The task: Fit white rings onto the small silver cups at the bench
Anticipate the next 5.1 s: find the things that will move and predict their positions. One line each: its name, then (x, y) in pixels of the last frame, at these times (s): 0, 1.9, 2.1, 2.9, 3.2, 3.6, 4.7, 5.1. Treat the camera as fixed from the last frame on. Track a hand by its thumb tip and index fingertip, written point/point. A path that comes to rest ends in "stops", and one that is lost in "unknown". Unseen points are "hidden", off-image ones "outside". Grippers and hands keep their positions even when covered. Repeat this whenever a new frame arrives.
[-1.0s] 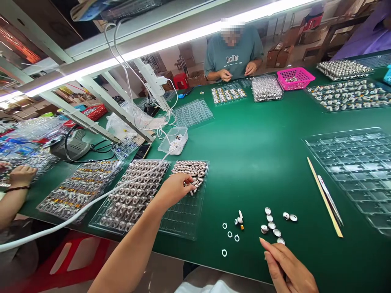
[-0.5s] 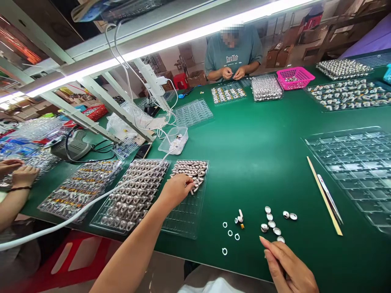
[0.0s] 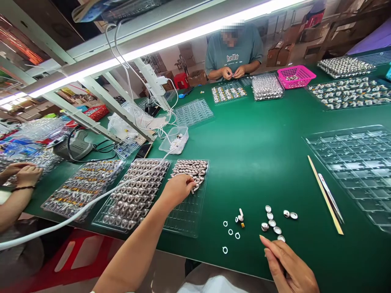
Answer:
silver earbud body with yellow tab: (241, 217) (241, 217) (241, 217) (241, 217) (241, 217) (241, 217) (257, 246) (260, 258)
left hand: (194, 182)/(194, 186) (190, 193)/(190, 196) (189, 192)/(189, 195) (190, 191)/(189, 195) (189, 189)/(188, 195) (188, 188)/(186, 195) (256, 251)/(255, 247) (258, 261)/(265, 262)

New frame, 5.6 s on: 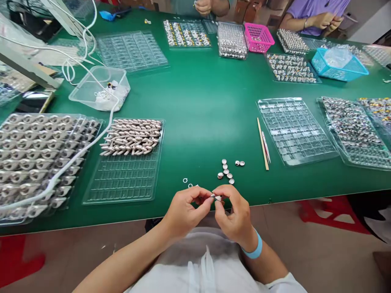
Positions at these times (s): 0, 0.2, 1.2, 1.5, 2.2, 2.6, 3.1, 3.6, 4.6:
silver earbud body with yellow tab: (217, 198) (216, 197) (216, 194) (216, 197) (223, 205) (236, 200) (233, 199) (227, 201) (214, 194)
small silver cup: (224, 161) (224, 161) (224, 161) (224, 161) (224, 161) (224, 161) (223, 161) (221, 189) (207, 193)
thin white ring: hidden hidden hidden (214, 198) (203, 182) hidden hidden hidden hidden
left hand: (212, 199)/(214, 201) (211, 198)/(214, 201) (211, 196)/(214, 199) (211, 197)/(213, 202) (197, 183)/(200, 186) (207, 169)/(213, 166) (221, 163)/(224, 163) (219, 191)/(221, 193) (208, 197)/(210, 191)
right hand: (219, 203)/(215, 196) (218, 201)/(215, 197) (219, 196)/(218, 199) (219, 198)/(218, 201) (223, 202)/(225, 206) (238, 197)/(239, 203) (237, 197)/(236, 202) (232, 201)/(232, 206) (219, 195)/(218, 200)

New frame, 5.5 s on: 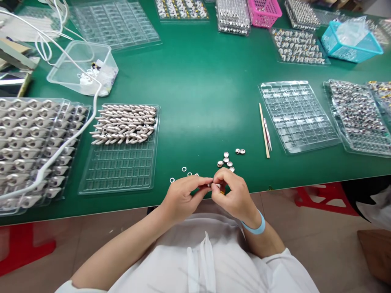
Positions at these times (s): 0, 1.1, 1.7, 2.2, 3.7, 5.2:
small silver cup: (210, 185) (211, 184) (211, 186) (215, 185) (213, 185) (214, 192)
left hand: (209, 186)/(214, 183) (214, 191)/(211, 186) (212, 190)/(208, 188) (216, 188)/(218, 184) (215, 184)/(213, 184) (219, 197)/(220, 189)
right hand: (216, 186)/(218, 190) (214, 184)/(211, 180) (216, 189)/(214, 184) (218, 187)/(219, 187) (217, 190)/(215, 183) (218, 191)/(221, 186)

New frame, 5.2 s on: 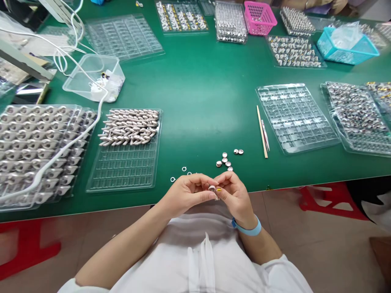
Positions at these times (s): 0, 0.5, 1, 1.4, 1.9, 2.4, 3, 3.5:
left hand: (216, 194)/(217, 187) (215, 193)/(214, 185) (212, 185)/(211, 182) (211, 182)/(213, 179) (212, 184)/(215, 178) (211, 184)/(213, 180) (211, 189)/(218, 188) (213, 183)/(216, 181)

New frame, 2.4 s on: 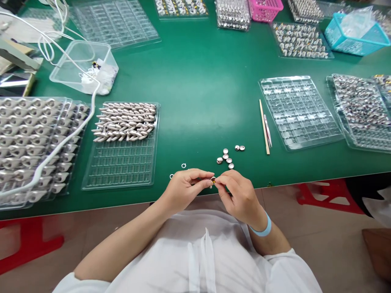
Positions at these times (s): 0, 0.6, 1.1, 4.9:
left hand: (212, 182)/(214, 177) (212, 186)/(219, 185) (214, 181)/(217, 178) unknown

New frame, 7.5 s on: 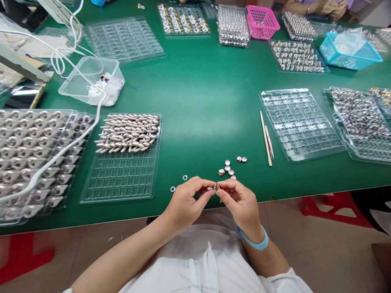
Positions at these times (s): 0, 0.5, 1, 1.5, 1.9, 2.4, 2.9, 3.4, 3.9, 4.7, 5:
silver earbud body with yellow tab: (216, 187) (216, 189) (214, 191) (213, 191) (216, 191) (220, 190) (217, 194) stops
small silver cup: (217, 187) (217, 189) (215, 192) (214, 193) (218, 192) (221, 190) (217, 194) stops
left hand: (213, 190)/(217, 187) (214, 190)/(218, 189) (216, 191)/(214, 195) (217, 190)/(212, 197) (220, 191)/(211, 200) (213, 195)/(222, 192) (211, 197)/(218, 194) stops
right hand: (220, 191)/(217, 187) (220, 193)/(217, 186) (219, 195)/(215, 188) (219, 198)/(214, 190) (219, 196)/(216, 191) (220, 193)/(218, 189) (221, 198)/(216, 190) (221, 199)/(218, 192) (220, 199)/(217, 193) (221, 202)/(216, 194) (219, 202)/(215, 193)

